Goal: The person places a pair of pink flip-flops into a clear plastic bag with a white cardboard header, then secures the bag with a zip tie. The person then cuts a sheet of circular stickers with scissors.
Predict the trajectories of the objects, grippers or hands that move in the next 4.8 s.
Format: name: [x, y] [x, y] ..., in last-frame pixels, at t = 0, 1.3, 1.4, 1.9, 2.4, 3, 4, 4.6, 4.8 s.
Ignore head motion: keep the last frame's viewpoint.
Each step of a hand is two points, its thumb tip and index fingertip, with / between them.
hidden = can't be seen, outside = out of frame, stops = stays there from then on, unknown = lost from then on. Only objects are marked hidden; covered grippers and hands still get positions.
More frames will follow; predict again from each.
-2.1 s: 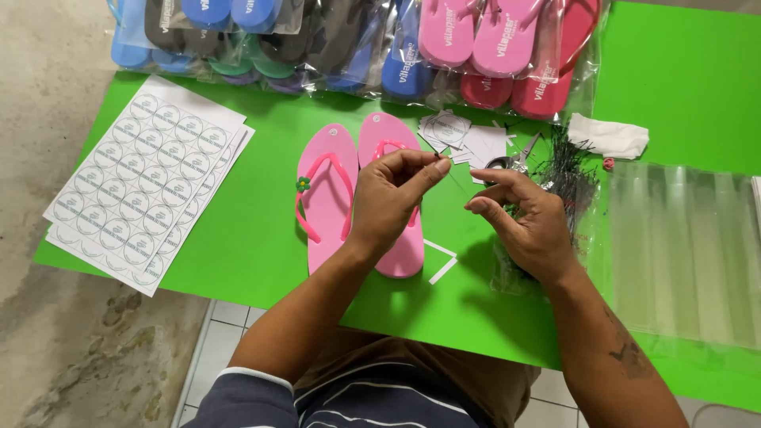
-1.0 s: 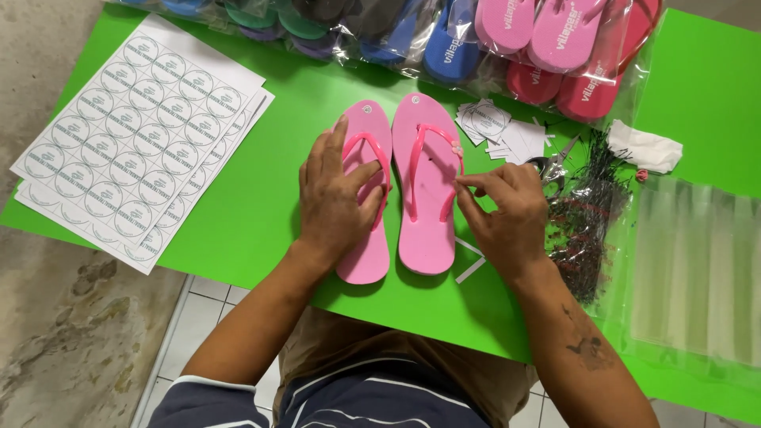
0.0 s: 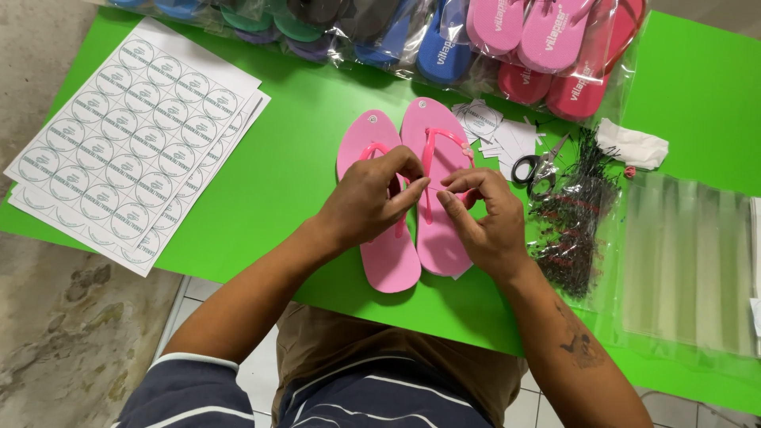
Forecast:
pink flip-flop with pale pink flower: [439, 188] [442, 181] [442, 182] [442, 182] [441, 182] [440, 181] [440, 173] stops
left hand: [425, 184]/[422, 179] [430, 178]/[433, 171] [431, 178]/[434, 171] [431, 177]/[434, 170] [431, 177]/[435, 171] [431, 173]/[436, 172] [425, 168]/[429, 171] stops
right hand: [441, 191]/[451, 190] [441, 181]/[442, 179] [441, 181]/[441, 180] [440, 182]/[441, 181] [440, 183]/[440, 184] [436, 182]/[438, 182] [442, 172]/[443, 177] stops

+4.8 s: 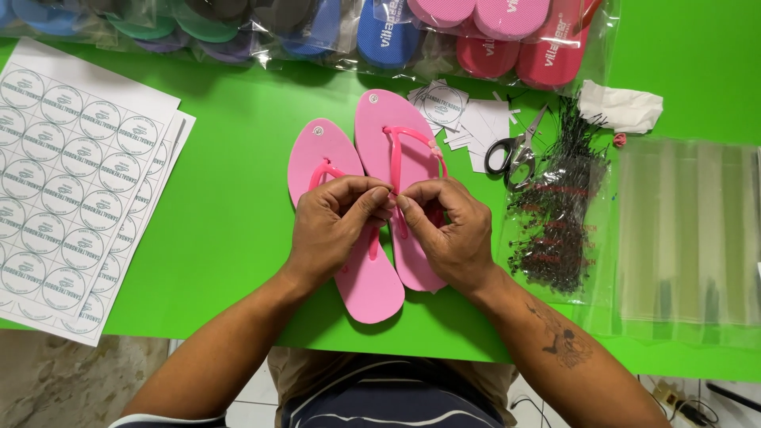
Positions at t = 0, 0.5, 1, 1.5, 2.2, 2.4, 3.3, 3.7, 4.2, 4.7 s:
pink flip-flop with green flower: [346, 221] [346, 222] [347, 222] [346, 222] [347, 222] [348, 223] [346, 222] [346, 225] [346, 226] [326, 213]
pink flip-flop with pale pink flower: [403, 191] [404, 192] [405, 192] [404, 192] [404, 194] [404, 193] [401, 191] [403, 198] [415, 202] [405, 219]
thin black plastic tie: [394, 195] [396, 197] [398, 197] [397, 197] [396, 200] [396, 197] [394, 199] [395, 200] [391, 108] [391, 108]
left hand: [385, 188]/[390, 187] [385, 189]/[390, 190] [389, 198]/[392, 190] [388, 196]/[388, 189] [390, 195]/[391, 195] [386, 195]/[389, 198] [386, 195]/[389, 199] [389, 197]/[390, 196] [336, 184]/[321, 156] [365, 199]/[355, 155]
right hand: [402, 193]/[405, 199] [403, 195]/[405, 202] [405, 197]/[408, 202] [404, 198]/[406, 205] [402, 197]/[403, 202] [402, 196]/[402, 198] [398, 197]/[398, 195] [399, 199]/[399, 198] [452, 188]/[457, 153] [430, 204]/[446, 166]

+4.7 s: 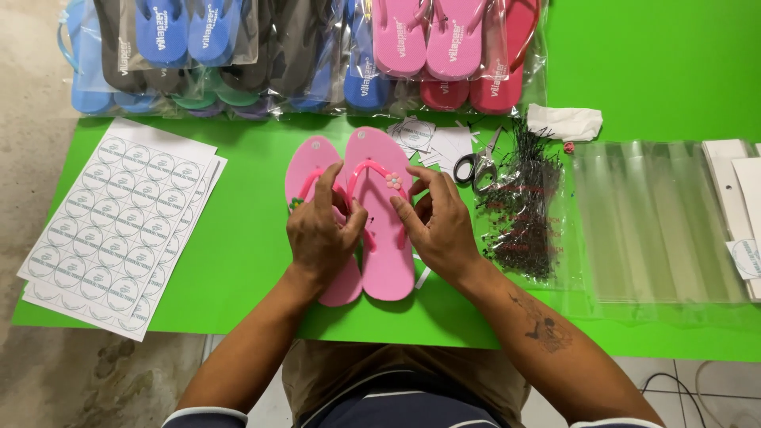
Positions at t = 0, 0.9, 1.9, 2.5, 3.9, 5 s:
pink flip-flop with green flower: [323, 221] [314, 115] [316, 121] stops
pink flip-flop with pale pink flower: [382, 214] [375, 108] [371, 107] [373, 113] stops
clear plastic bag with white header: [673, 226] [673, 226] [682, 233] [544, 251] [337, 231] [310, 244]
small square paper label: [744, 258] [744, 258] [744, 258] hidden [408, 259] [382, 264]
left hand: [351, 203]/[338, 165] [371, 129]/[320, 94] [393, 183]/[377, 153] [442, 230]/[448, 228] [256, 216]/[213, 207] [383, 214]/[376, 200]
right hand: [398, 198]/[409, 168] [398, 204]/[411, 175] [552, 209]/[563, 212] [541, 216]/[539, 212] [421, 250]/[437, 255] [401, 256]/[397, 240]

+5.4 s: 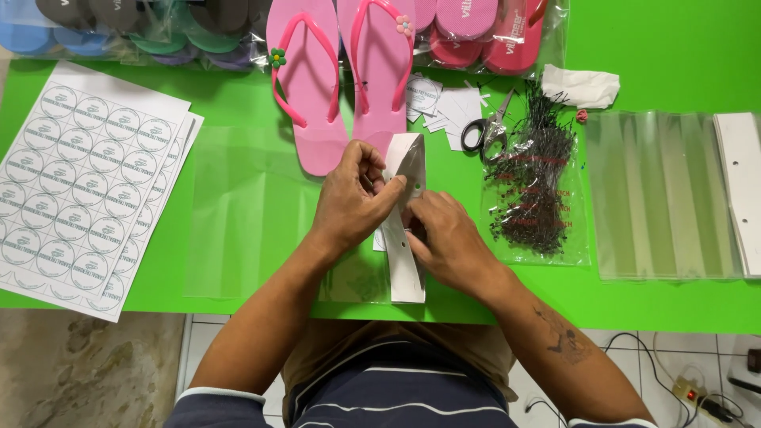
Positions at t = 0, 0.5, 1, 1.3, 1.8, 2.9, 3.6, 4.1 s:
pink flip-flop with green flower: [308, 83] [308, 83] [308, 83] [308, 83] [310, 76] [358, 63] [415, 39] [414, 40]
pink flip-flop with pale pink flower: [378, 74] [378, 74] [378, 74] [378, 74] [378, 74] [446, 44] [499, 55] [482, 67]
thin black plastic tie: [363, 86] [363, 86] [363, 86] [363, 86] [363, 86] [407, 125] [438, 109] [429, 118]
small square paper label: [380, 238] [471, 141] [488, 98] stops
left hand: [400, 182]/[381, 168] [398, 184]/[381, 169] [383, 151]/[372, 162] [348, 113]/[339, 124] [296, 89]/[254, 69] [335, 82]/[343, 84] [411, 136]/[392, 123] [420, 135]/[398, 128]
right hand: [406, 236]/[407, 225] [470, 138]/[476, 119] [405, 183]/[441, 127] [410, 184]/[425, 144] [411, 174]/[425, 146] [439, 131]/[449, 121] [473, 124]/[476, 130] [459, 130]/[464, 134]

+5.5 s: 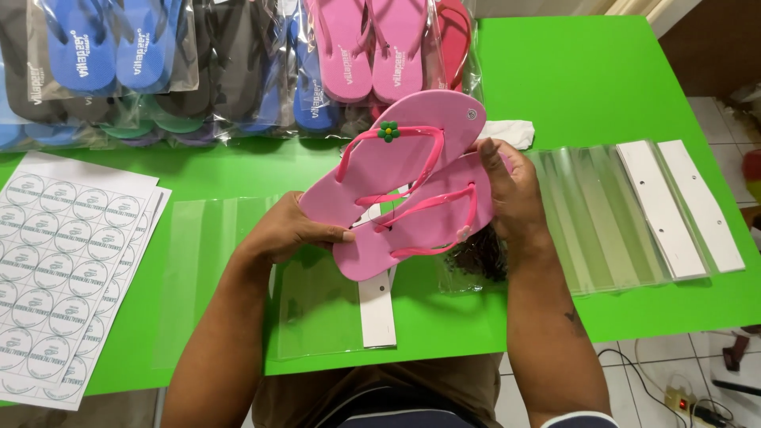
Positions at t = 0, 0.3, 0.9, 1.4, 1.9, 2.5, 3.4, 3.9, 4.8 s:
pink flip-flop with green flower: [390, 160] [392, 168] [402, 192] [433, 198] [560, 197] [467, 213] [449, 224] [406, 234] [382, 222]
pink flip-flop with pale pink flower: [426, 216] [423, 223] [420, 257] [436, 269] [529, 273] [487, 280] [463, 304] [395, 293] [369, 282]
thin black plastic tie: [380, 226] [382, 229] [382, 256] [393, 257] [488, 243] [440, 271] hidden hidden [347, 265]
clear plastic bag with white header: [276, 278] [276, 278] [276, 278] [276, 278] [281, 275] [273, 276] [291, 253] [306, 253] [316, 240]
left hand: [354, 241]/[348, 221] [352, 243]/[347, 225] [346, 263]/[339, 245] [360, 249]/[358, 236] [397, 271]/[362, 232] [366, 273]/[353, 233] [381, 263]/[381, 240] [394, 259]/[395, 227] [421, 261]/[419, 224]
right hand: [481, 132]/[464, 150] [465, 146]/[465, 159] [458, 190]/[454, 170] [497, 213]/[485, 191] [620, 226]/[626, 189] [526, 217]/[514, 214] [508, 244]/[505, 228] [460, 267]/[461, 239] [447, 249]/[438, 227]

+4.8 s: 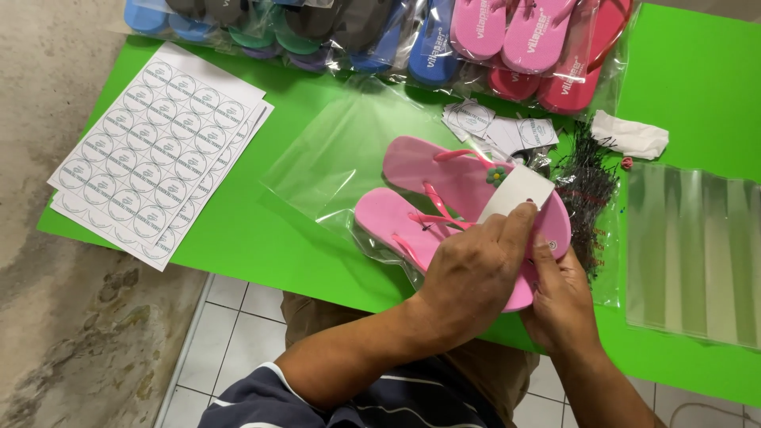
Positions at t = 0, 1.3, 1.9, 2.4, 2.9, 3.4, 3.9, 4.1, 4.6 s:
pink flip-flop with green flower: [478, 190] [417, 144] [407, 138] [404, 142] [398, 142] stops
pink flip-flop with pale pink flower: [440, 247] [399, 212] [401, 205] [397, 206] [393, 200] [389, 201] stops
thin black plastic tie: [424, 225] hidden [376, 186] [368, 185] [363, 179] stops
clear plastic bag with white header: [404, 190] [432, 188] [427, 175] [423, 181] [417, 182] stops
left hand: [517, 238]/[527, 199] [407, 154]/[340, 99] [349, 141]/[344, 143] [333, 157]/[331, 145] [309, 161]/[302, 153] [302, 178]/[294, 156] [292, 199]/[282, 167] [293, 200]/[283, 169] [296, 200]/[291, 173]
right hand: [538, 238]/[531, 213] [470, 172]/[472, 152] [500, 137]/[492, 140] [475, 162]/[470, 157] [453, 200]/[462, 172] [466, 237]/[463, 178] [457, 241]/[446, 187] [461, 223]/[453, 189] [444, 227]/[443, 192]

